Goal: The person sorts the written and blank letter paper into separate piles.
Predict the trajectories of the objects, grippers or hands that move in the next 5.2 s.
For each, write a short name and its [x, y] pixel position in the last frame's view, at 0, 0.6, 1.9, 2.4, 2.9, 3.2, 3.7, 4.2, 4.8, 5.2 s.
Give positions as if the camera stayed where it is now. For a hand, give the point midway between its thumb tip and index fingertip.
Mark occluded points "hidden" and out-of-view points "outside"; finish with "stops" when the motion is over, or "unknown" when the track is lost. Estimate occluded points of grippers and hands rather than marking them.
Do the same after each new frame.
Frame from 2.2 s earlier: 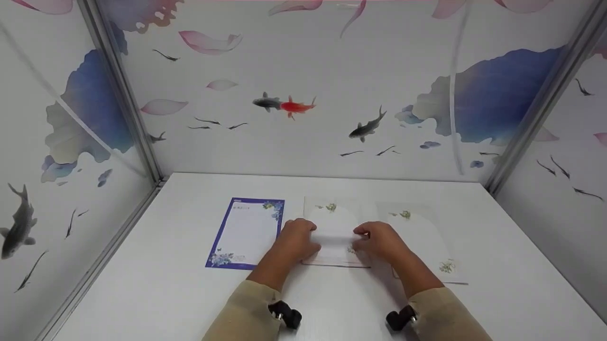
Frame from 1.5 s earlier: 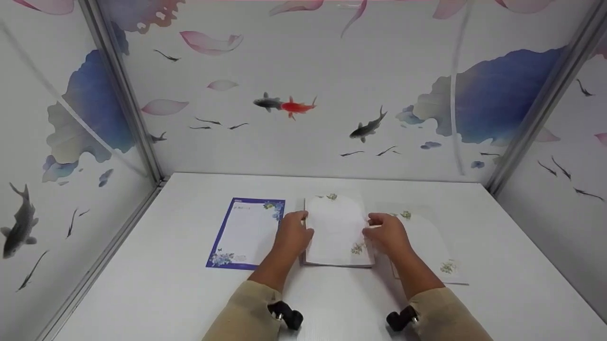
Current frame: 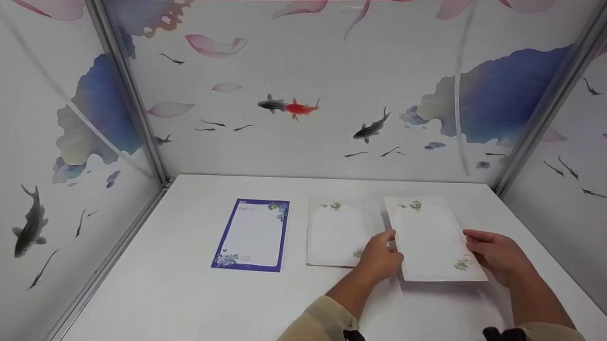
left hand: [401, 242] [404, 248] [324, 210] [302, 209] [310, 222] [321, 231] [328, 244] stops
right hand: [466, 237] [470, 237] [410, 216] [384, 212] [374, 224] [364, 233] [358, 249] stops

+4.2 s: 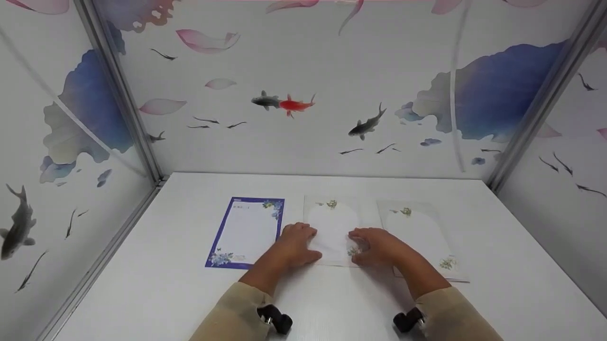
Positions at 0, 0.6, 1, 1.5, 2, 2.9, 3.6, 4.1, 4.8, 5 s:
blank cream floral letter paper: [335, 231] [334, 232] [335, 233] [338, 217] [356, 212] [420, 226] [418, 239] stops
left hand: [324, 242] [321, 243] [320, 241] [315, 220] [327, 217] [393, 232] [397, 243] [374, 222] [311, 208] [311, 213]
right hand: [355, 248] [356, 248] [357, 245] [371, 217] [390, 210] [458, 222] [459, 227] [423, 214] [373, 203] [371, 209]

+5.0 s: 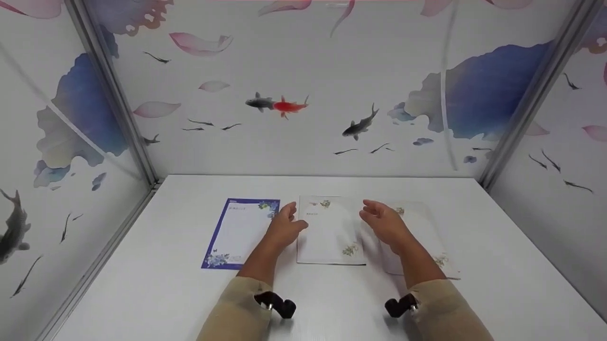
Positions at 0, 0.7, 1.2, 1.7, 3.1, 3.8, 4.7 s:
written cream floral letter paper: [329, 229] [329, 229] [329, 230] [329, 230] [319, 218] [256, 223] [248, 235]
left hand: [306, 213] [319, 229] [321, 239] [317, 241] [293, 216] [231, 220] [234, 216]
right hand: [365, 208] [348, 234] [348, 242] [352, 244] [352, 218] [294, 223] [291, 226]

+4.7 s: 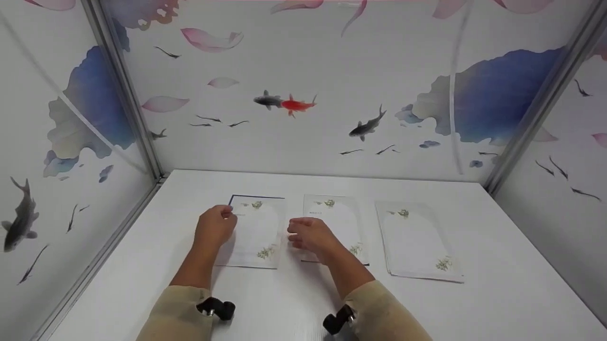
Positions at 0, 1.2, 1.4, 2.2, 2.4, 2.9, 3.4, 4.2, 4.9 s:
written cream floral letter paper: [337, 227] [337, 227] [337, 227] [335, 229] [335, 229] [334, 231] [334, 227] [334, 217] [286, 219]
left hand: [239, 212] [311, 214] [309, 217] [325, 241] [325, 241] [322, 241] [317, 226] [305, 220] [259, 216]
right hand: [296, 224] [368, 218] [366, 221] [354, 245] [353, 245] [356, 246] [359, 233] [366, 220] [320, 221]

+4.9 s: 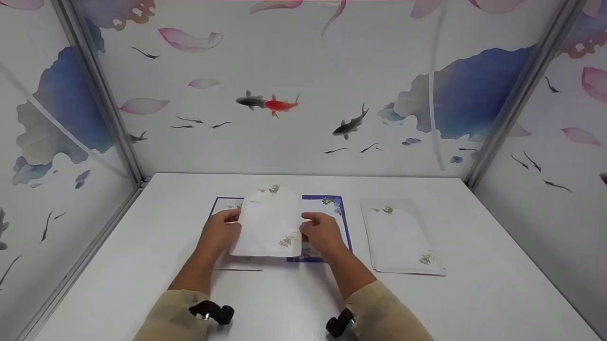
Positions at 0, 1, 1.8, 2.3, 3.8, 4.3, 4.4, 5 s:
written cream floral letter paper: [269, 220] [234, 233] stops
left hand: [244, 218] [209, 233] [258, 211] [297, 210] [310, 241] stops
right hand: [306, 221] [269, 233] [308, 213] [349, 212] [338, 244] stops

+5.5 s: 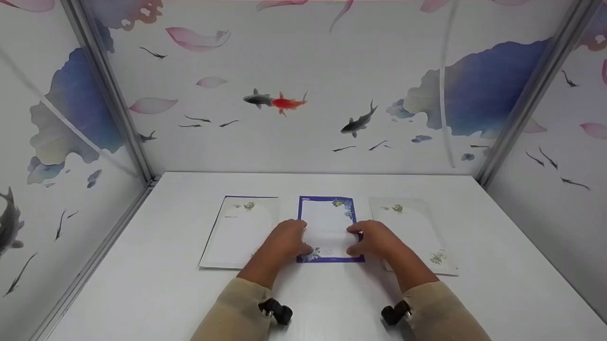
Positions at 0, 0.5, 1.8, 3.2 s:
blank blue-bordered letter paper: [328, 228] [328, 232] [400, 227] [408, 236]
left hand: [314, 237] [306, 227] [371, 227] [358, 218]
right hand: [350, 241] [358, 231] [434, 225] [422, 215]

